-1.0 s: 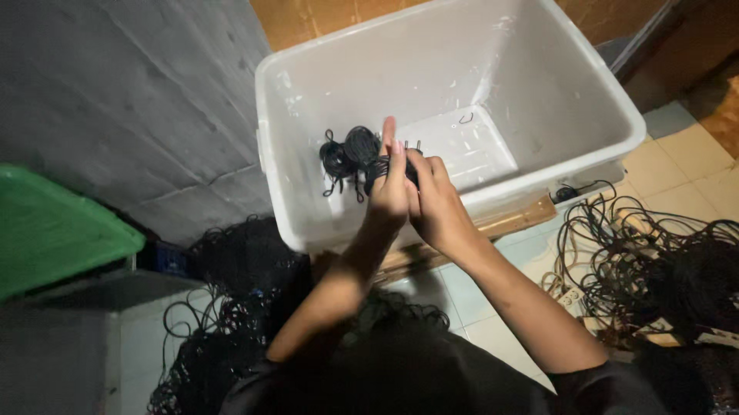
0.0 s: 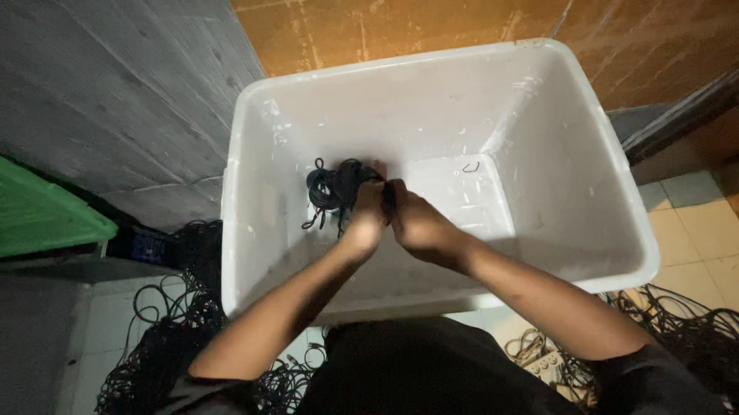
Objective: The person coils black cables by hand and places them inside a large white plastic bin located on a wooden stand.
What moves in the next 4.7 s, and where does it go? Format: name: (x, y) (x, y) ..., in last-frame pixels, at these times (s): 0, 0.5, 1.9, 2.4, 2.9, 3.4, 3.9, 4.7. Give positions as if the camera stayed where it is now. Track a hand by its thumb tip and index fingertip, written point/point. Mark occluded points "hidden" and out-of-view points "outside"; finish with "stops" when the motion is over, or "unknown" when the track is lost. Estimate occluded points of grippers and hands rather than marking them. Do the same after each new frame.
coiled black cable: (385, 194) (393, 159) (412, 158) (406, 172) (403, 181) (401, 185) (399, 182) (342, 225)
left hand: (387, 184)/(392, 201) (401, 155)/(413, 170) (402, 152)/(405, 155) (394, 171)/(391, 172) (391, 179)/(388, 184) (393, 190)/(388, 171) (395, 177)/(389, 161) (341, 178)/(329, 139)
right hand: (392, 204)/(389, 187) (397, 176)/(405, 152) (414, 158)/(415, 158) (409, 179)/(414, 174) (408, 188)/(413, 181) (407, 191)/(414, 179) (406, 187)/(411, 174) (393, 178)/(399, 135)

